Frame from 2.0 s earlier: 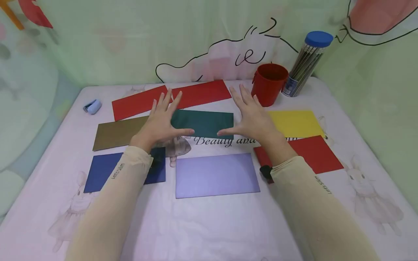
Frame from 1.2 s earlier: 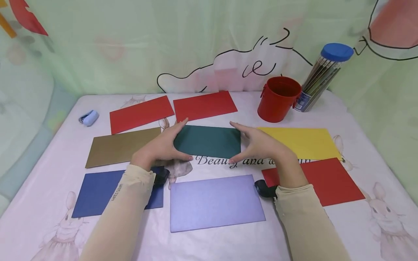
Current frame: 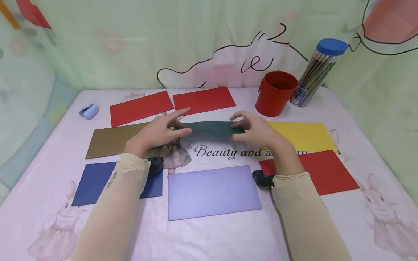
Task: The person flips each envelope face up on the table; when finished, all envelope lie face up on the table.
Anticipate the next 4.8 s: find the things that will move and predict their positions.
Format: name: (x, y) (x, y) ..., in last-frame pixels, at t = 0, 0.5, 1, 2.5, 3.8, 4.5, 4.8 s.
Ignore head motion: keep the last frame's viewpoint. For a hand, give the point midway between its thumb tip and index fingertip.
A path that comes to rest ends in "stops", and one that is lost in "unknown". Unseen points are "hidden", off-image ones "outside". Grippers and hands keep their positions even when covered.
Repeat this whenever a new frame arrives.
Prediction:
lavender envelope: (214, 192) (214, 192) (214, 192) (214, 192) (214, 173) (216, 165) (216, 166)
left hand: (200, 120) (196, 122) (199, 131) (211, 173) (197, 168) (193, 162) (191, 166)
right hand: (242, 129) (253, 119) (246, 126) (240, 172) (251, 175) (257, 160) (254, 165)

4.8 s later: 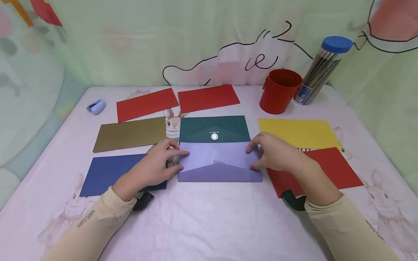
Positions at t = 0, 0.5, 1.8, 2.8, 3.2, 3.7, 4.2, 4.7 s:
dark blue envelope: (124, 173) (124, 173) (125, 173) (126, 170) (129, 175) (135, 174) stops
golden brown envelope: (131, 134) (131, 134) (131, 134) (131, 134) (131, 134) (130, 134) (132, 136) (123, 126)
left hand: (196, 161) (194, 164) (114, 181) (105, 161) (112, 168) (122, 136) (121, 139) (109, 119)
right hand: (257, 161) (256, 165) (168, 177) (170, 156) (173, 159) (163, 135) (168, 139) (171, 119)

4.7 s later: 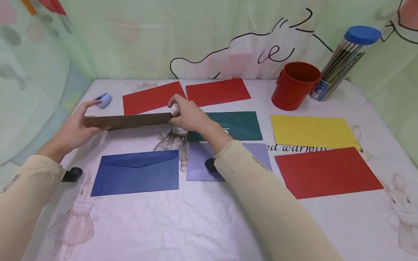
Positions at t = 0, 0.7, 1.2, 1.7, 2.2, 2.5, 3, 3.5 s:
golden brown envelope: (129, 121) (144, 130) stops
left hand: (116, 114) (133, 129) (151, 117) (207, 101) (212, 100) (209, 96) (204, 78) (209, 93)
right hand: (179, 115) (186, 124) (191, 112) (239, 99) (250, 106) (253, 104) (259, 84) (260, 87)

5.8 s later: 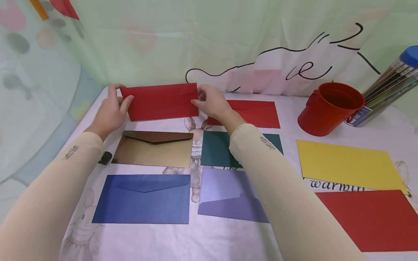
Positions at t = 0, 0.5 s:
red envelope: (161, 102) (168, 107)
left hand: (143, 94) (156, 106)

